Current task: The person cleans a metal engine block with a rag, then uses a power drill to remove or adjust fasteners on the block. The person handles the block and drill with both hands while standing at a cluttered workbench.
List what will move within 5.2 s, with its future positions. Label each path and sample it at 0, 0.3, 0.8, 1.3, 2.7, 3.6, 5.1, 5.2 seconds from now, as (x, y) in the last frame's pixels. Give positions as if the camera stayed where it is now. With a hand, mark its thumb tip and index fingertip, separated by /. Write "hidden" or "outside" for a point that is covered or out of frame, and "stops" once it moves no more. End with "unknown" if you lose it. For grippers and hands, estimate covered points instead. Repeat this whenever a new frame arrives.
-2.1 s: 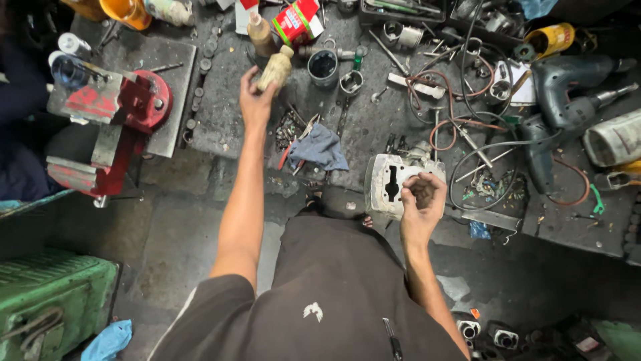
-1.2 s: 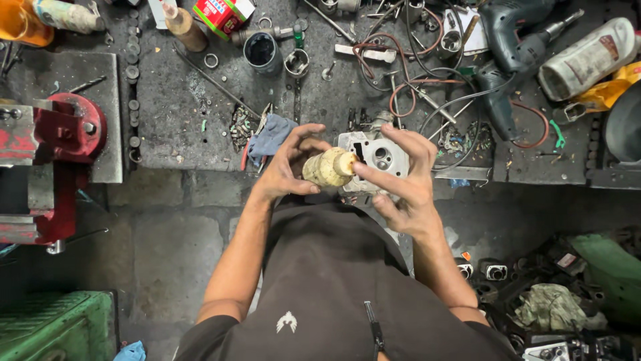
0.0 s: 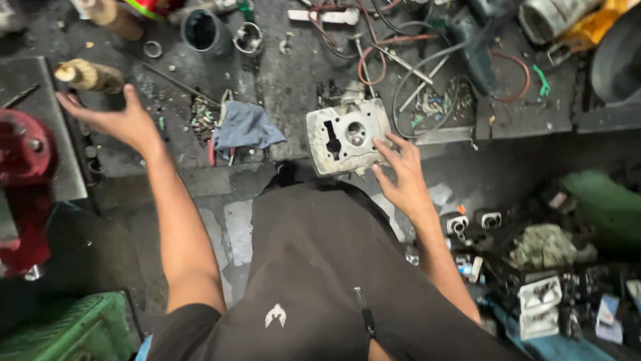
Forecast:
blue-grey rag: (245, 127) (245, 127) (245, 127) (245, 127) (245, 127) (245, 127) (228, 205) (178, 200)
left hand: (130, 87)/(57, 88) (289, 172)/(296, 175) (347, 171)/(354, 161) (352, 169)/(358, 161) (356, 164)/(364, 155) (349, 165)/(348, 154) (183, 175)/(196, 196) (108, 186)/(152, 200)
right hand: (373, 167)/(374, 139) (356, 168)/(359, 139) (406, 170)/(394, 141) (355, 167)/(357, 147) (392, 152)/(402, 131) (424, 171)/(406, 151) (287, 244)/(240, 219) (299, 239)/(245, 225)

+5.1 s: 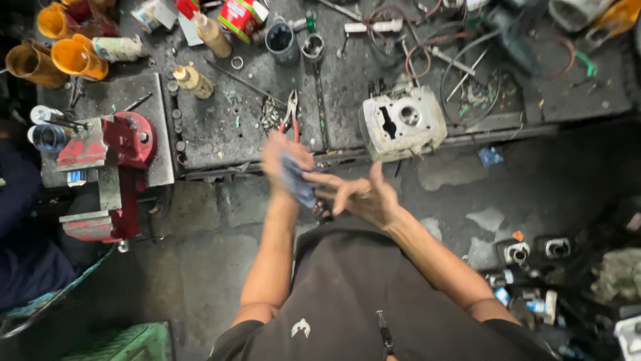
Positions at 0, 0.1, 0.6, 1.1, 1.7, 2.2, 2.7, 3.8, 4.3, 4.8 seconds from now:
blue-grey rag: (296, 180) (258, 167) (310, 211) (332, 190) (387, 153) (389, 110) hidden (423, 183) (408, 220) (444, 184)
left hand: (271, 132)/(281, 149) (220, 127)/(250, 143) (298, 169)/(307, 198) (351, 167)/(345, 171) (408, 122)/(405, 120) (422, 51)/(424, 50) (451, 136)/(449, 126) (430, 189)/(456, 162) (409, 205)/(427, 196) (440, 185)/(468, 159)
right hand: (367, 176)/(317, 172) (378, 174)/(321, 177) (348, 225)/(315, 217) (371, 178)/(332, 171) (456, 85)/(396, 74) (407, 117)/(373, 115) (401, 110)/(367, 103) (458, 135)/(428, 113) (524, 136)/(499, 99) (479, 129)/(433, 102)

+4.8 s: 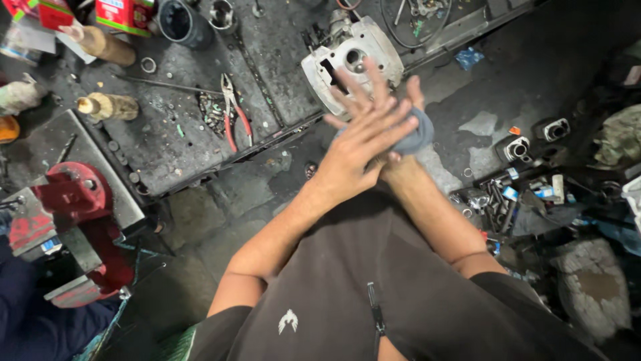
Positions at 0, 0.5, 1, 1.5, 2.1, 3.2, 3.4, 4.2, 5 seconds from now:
blue-grey rag: (411, 132) (286, 103) (220, 63) stops
left hand: (394, 156)/(414, 124) (270, 103)/(275, 75) (351, 134)/(358, 135) (363, 92)/(364, 94) (364, 102)/(370, 105) (366, 102)/(368, 108) (367, 110)/(370, 117) stops
right hand: (420, 79)/(362, 58) (409, 95)/(420, 101) (358, 114)/(356, 113) (366, 88)/(360, 83) (370, 91)/(357, 99) (364, 96)/(356, 99) (363, 81)/(358, 85) (362, 85)/(355, 84) (368, 90)/(359, 89)

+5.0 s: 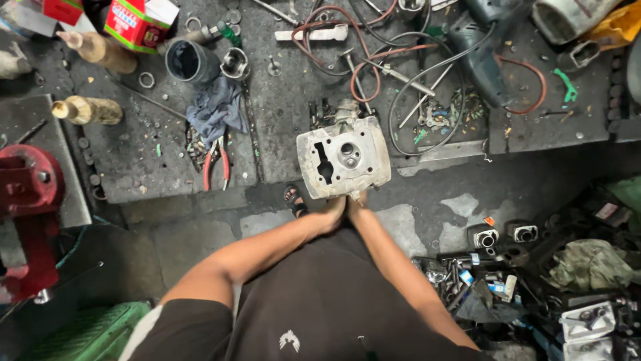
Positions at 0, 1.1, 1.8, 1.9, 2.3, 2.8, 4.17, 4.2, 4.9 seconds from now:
left hand: (349, 186)/(352, 189) (343, 187)/(345, 173) (265, 253)/(270, 241) (258, 259)/(264, 247) (245, 250)/(248, 239) (165, 280)/(171, 273) (90, 297)/(107, 296) (91, 296)/(107, 296) (119, 269)/(131, 267)
right hand: (352, 176)/(345, 168) (357, 166)/(353, 157) (341, 186)/(336, 187) (340, 191)/(344, 177) (276, 211)/(275, 208) (59, 203)/(47, 189) outside outside (283, 237)/(280, 211)

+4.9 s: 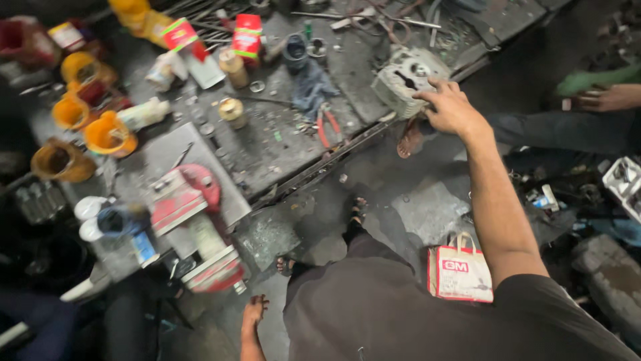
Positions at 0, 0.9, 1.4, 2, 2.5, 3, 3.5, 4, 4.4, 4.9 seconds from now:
left hand: (264, 282)/(269, 283) (424, 120)/(408, 115) (428, 103)/(426, 88) (427, 115)/(429, 104) (427, 116)/(427, 104) (427, 110)/(429, 109) (424, 116)/(424, 106) (427, 119)/(430, 109) (425, 122)/(423, 114) (414, 126)/(411, 122)
right hand: (425, 114)/(414, 97) (459, 85)/(449, 66) (452, 88)/(431, 62) (463, 85)/(449, 65) (455, 96)/(434, 70) (451, 95)/(431, 66) (456, 89)/(442, 65) (449, 93)/(435, 60) (444, 91)/(429, 70) (454, 105)/(449, 89)

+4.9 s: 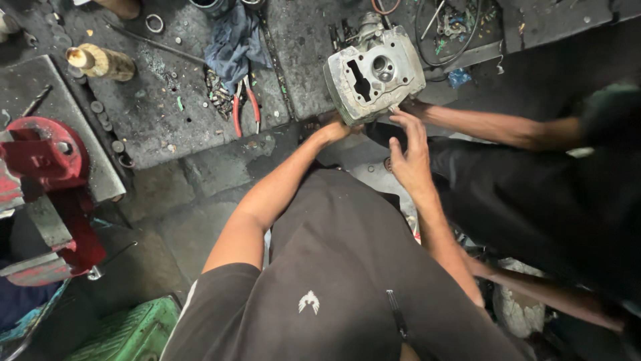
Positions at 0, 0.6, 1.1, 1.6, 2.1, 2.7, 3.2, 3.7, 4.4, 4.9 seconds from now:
left hand: (366, 126)/(368, 117) (269, 177)/(265, 173) (226, 225)/(223, 226) (142, 247)/(149, 243) (155, 246)/(161, 241) (136, 237)/(143, 234) (188, 213)/(191, 213) (276, 159)/(277, 151) (352, 149)/(354, 145) (363, 150)/(368, 147)
right hand: (392, 140)/(392, 120) (361, 159)/(355, 144) (250, 144)/(255, 142) outside outside outside (130, 74)/(106, 56) (393, 124)/(396, 105) (403, 119)/(387, 80) (422, 113)/(434, 89)

